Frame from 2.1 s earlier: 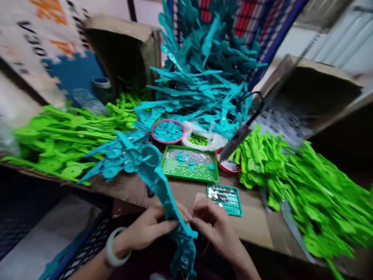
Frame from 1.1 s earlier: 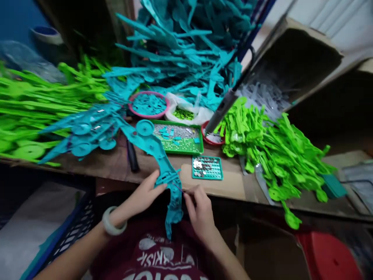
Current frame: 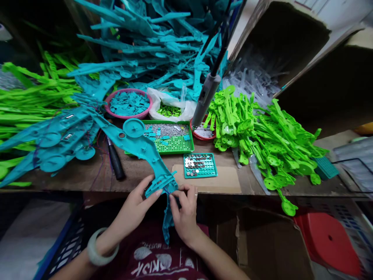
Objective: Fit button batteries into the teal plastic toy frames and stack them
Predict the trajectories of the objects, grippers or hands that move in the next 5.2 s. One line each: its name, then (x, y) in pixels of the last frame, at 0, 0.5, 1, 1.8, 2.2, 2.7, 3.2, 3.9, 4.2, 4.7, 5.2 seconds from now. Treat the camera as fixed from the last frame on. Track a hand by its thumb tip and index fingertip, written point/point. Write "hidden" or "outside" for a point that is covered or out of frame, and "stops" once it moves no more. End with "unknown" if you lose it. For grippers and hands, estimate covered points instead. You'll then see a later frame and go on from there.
teal plastic toy frame: (160, 173) (161, 171) (165, 170) (171, 167) (176, 165) (160, 189) (169, 160) (146, 169) (137, 174) (150, 169) (168, 179)
left hand: (161, 188)/(161, 177) (162, 185)/(159, 174) (162, 188)/(160, 179) (173, 181)/(170, 171) (178, 179)/(176, 170) (173, 203)/(173, 188) (169, 176)/(162, 181) (165, 190)/(173, 189) (165, 185)/(173, 183) (168, 188)/(173, 196) (169, 209)/(174, 207)
right hand: (174, 196)/(169, 196) (173, 193)/(169, 193) (166, 180)/(167, 181) (181, 163)/(182, 165) (188, 159)/(189, 162) (246, 188)/(248, 190) (272, 171)/(263, 177) (216, 178)/(218, 182) (172, 203)/(176, 209) (247, 160)/(250, 165) (243, 199)/(238, 204)

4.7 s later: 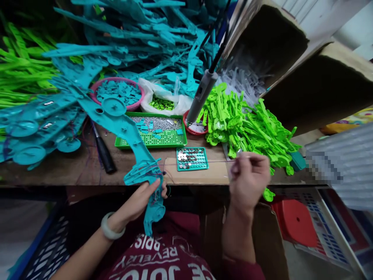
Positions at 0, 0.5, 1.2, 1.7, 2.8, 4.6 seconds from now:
teal plastic toy frame: (144, 161) (162, 171) (152, 159) (144, 150) (152, 147) hidden
left hand: (163, 178)/(167, 186) (164, 198)/(168, 197) unknown
right hand: (238, 151)/(240, 156) (233, 186)/(227, 192) (199, 154)/(198, 157) (195, 155)/(194, 156) (197, 152)/(194, 152) (145, 145)/(146, 129)

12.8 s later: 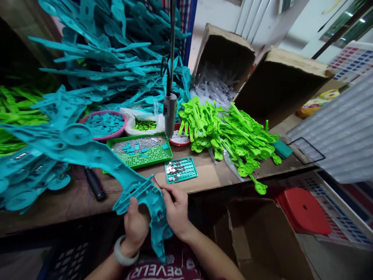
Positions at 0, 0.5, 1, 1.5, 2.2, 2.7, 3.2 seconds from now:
teal plastic toy frame: (133, 184) (142, 175) (152, 176) (155, 176) (162, 172) (163, 169) (168, 171)
right hand: (164, 188)/(158, 188) (171, 200)/(165, 198) (167, 200)/(164, 201) (170, 197)/(168, 199) (170, 194)/(166, 197) (169, 187)/(167, 187) (182, 167)/(180, 168)

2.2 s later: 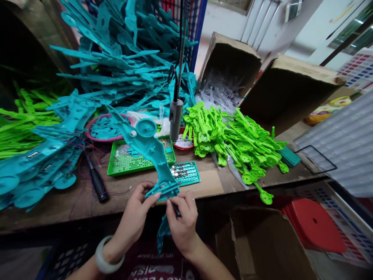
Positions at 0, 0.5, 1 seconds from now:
left hand: (160, 190)/(155, 186) (165, 188)/(159, 186) (166, 190)/(161, 190)
right hand: (171, 200)/(167, 204) (170, 193)/(169, 193) (185, 173)/(183, 174)

